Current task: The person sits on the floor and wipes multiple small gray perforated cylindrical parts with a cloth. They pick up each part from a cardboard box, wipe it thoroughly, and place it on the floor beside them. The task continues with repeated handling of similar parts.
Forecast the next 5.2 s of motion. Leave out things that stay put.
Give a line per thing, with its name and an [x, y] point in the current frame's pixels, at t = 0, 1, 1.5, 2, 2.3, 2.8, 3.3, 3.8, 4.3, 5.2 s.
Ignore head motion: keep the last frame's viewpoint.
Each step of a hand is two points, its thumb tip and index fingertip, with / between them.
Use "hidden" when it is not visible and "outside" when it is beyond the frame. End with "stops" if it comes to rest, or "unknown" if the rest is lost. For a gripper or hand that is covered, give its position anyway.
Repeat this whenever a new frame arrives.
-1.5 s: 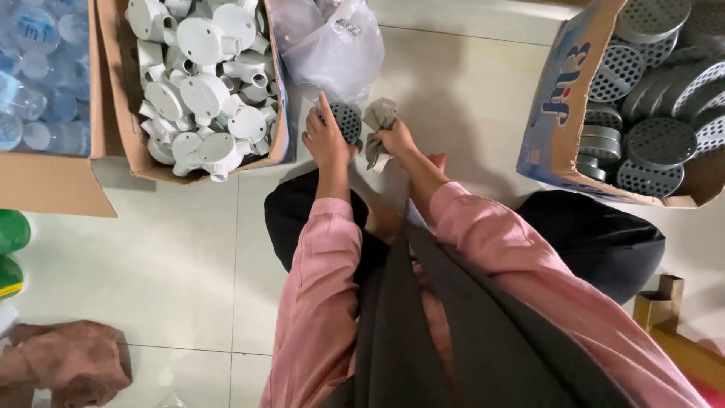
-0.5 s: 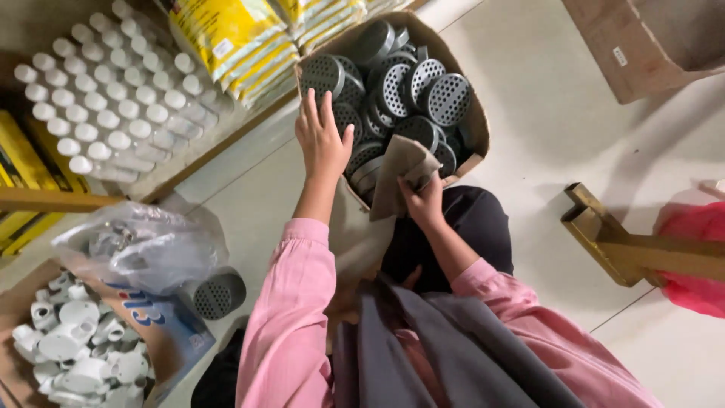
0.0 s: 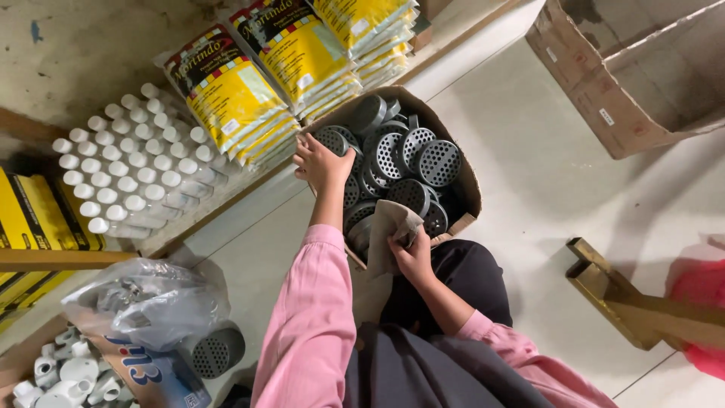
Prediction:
beige wiping cloth: [392, 230] [303, 373] outside outside outside outside outside outside outside outside
gray perforated round part: [331, 143] [265, 375] [253, 400] outside outside outside outside outside outside outside
left hand: [349, 148]/[308, 136] [235, 391]/[250, 344] outside/[254, 371] outside/[254, 388] outside/[228, 386] outside/[219, 392] outside/[231, 389] outside/[200, 403] outside/[230, 402] outside
right hand: [391, 235]/[400, 235] [309, 360]/[293, 351] outside outside outside outside outside outside outside outside

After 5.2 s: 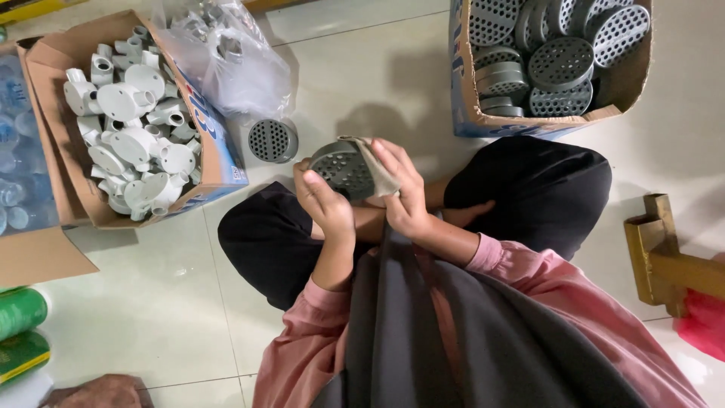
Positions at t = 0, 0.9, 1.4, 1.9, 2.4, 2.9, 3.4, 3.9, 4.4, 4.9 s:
beige wiping cloth: [378, 170] [380, 201] [360, 199] [408, 156] [360, 141] [356, 144] [364, 128] [311, 166] [304, 145] [306, 145]
gray perforated round part: [342, 172] [331, 161] [338, 159] [352, 176] [361, 178] [353, 183] [352, 170] [265, 157] [262, 136] [258, 133]
left hand: [303, 176]/[325, 166] [362, 167]/[286, 135] [313, 188]/[343, 126] [292, 173]/[362, 141] [328, 164]/[365, 139] [316, 164]/[352, 143] [322, 166]/[344, 166] [238, 165]/[239, 150] [271, 152]/[237, 135] [285, 153]/[234, 116]
right hand: [386, 177]/[376, 143] [394, 211]/[367, 195] [379, 223]/[348, 217] [425, 141]/[400, 148] [371, 175]/[353, 128] [365, 168]/[341, 133] [366, 132]/[359, 132] [279, 149]/[294, 139] [276, 126]/[285, 115] [284, 123]/[288, 117]

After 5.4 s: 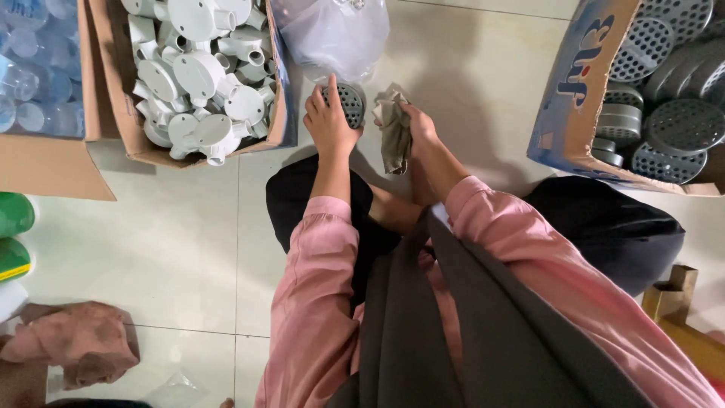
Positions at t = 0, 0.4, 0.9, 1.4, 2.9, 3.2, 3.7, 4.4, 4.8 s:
beige wiping cloth: [392, 130] [389, 137] [390, 140] [388, 140] [380, 136] [380, 136] [383, 137] [388, 138] [416, 146]
right hand: [396, 96]/[397, 103] [399, 110]/[401, 120] [400, 113]/[405, 125] [397, 116]/[401, 128] [371, 132]/[362, 97] [375, 131]/[366, 98] [378, 133]/[370, 105] [380, 136]/[373, 113] [407, 129]/[405, 113]

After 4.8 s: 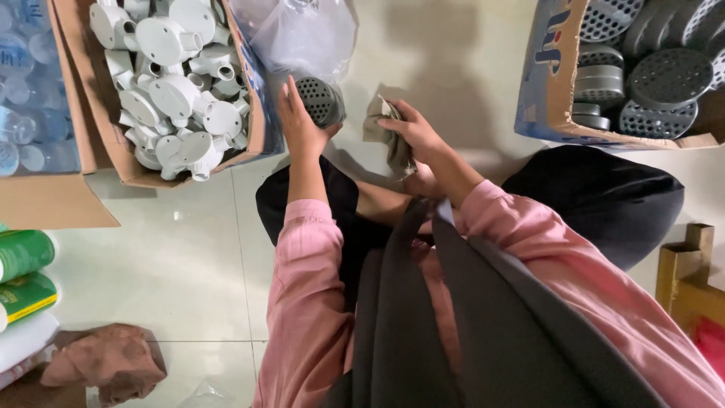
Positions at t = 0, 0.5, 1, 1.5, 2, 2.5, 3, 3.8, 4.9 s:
beige wiping cloth: [392, 136] [405, 150] [358, 127] [352, 132] [353, 137] [354, 140] [380, 134] outside [566, 139]
gray perforated round part: [671, 77] [671, 77] [671, 77] [671, 77] [671, 77] [671, 77] [671, 77] [671, 77] [520, 156]
left hand: [340, 121]/[288, 77] [305, 88]/[271, 84] [273, 95]/[281, 106] [280, 92]/[285, 102] [283, 95]/[285, 105] [283, 97]/[286, 106] [318, 103]/[285, 86] [639, 103]/[666, 62] [571, 190]/[553, 119]
right hand: [379, 120]/[377, 104] [390, 112]/[382, 129] [336, 85]/[342, 93] [341, 94]/[342, 105] [338, 105]/[333, 95] [335, 109]/[333, 95] [365, 115]/[371, 100] outside [567, 150]/[546, 144]

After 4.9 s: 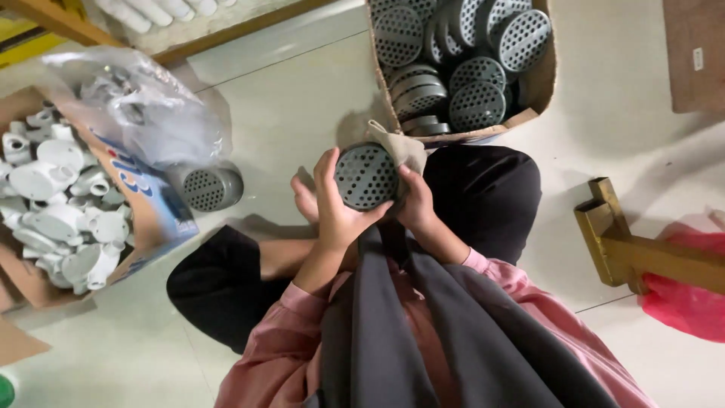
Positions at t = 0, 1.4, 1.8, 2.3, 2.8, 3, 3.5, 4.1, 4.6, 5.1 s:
beige wiping cloth: [401, 150] [357, 202] [276, 236] [316, 187] [322, 184] [335, 177] [343, 183] [325, 242] [318, 234] [294, 255]
gray perforated round part: [366, 177] [294, 222] [306, 224] [316, 222] [319, 212] [319, 205] [318, 218] [295, 227] [305, 231] [307, 230]
left hand: [389, 199]/[331, 149] [233, 225]/[260, 196] [265, 221]/[273, 190] [268, 225]/[269, 190] [308, 241]/[305, 210] [301, 245]/[294, 211] [288, 244]/[293, 230] [307, 248]/[261, 206] [248, 231]/[277, 194] [252, 225]/[291, 192]
right hand: [403, 160]/[391, 159] [360, 194]/[360, 171] [269, 254]/[253, 206] [313, 171]/[322, 155] [339, 191]/[318, 178] [346, 197]/[342, 177] [350, 184]/[346, 166] [326, 244]/[307, 234] [325, 241]/[299, 232] [288, 263]/[276, 264]

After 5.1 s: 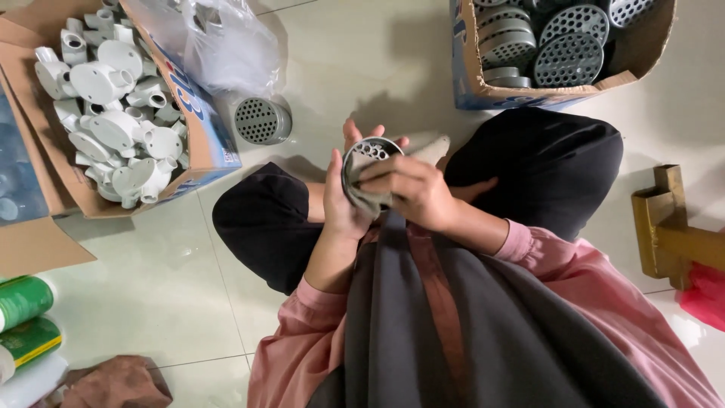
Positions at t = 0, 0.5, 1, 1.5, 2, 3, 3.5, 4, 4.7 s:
beige wiping cloth: [379, 181] [377, 168] [383, 199] [375, 180] [393, 148] [393, 182] [369, 181] [363, 185] [369, 176]
gray perforated round part: [373, 168] [360, 170] [360, 153] [347, 163] [366, 176] [236, 153] [226, 121] [230, 119] [243, 110]
left hand: [331, 148]/[372, 119] [333, 146]/[360, 122] [346, 184]/[356, 114] [310, 151]/[343, 116] [338, 151]/[351, 124] [288, 144]/[249, 115] [276, 114]/[229, 96] [289, 128]/[222, 96] [288, 130]/[223, 92]
right hand: [371, 189]/[359, 188] [394, 164]/[379, 156] [378, 174]/[372, 155] [386, 179]/[348, 181] [384, 149]/[368, 156] [381, 159]/[371, 149] [353, 162]/[353, 150] [354, 164]/[348, 164] [352, 154]/[361, 149]

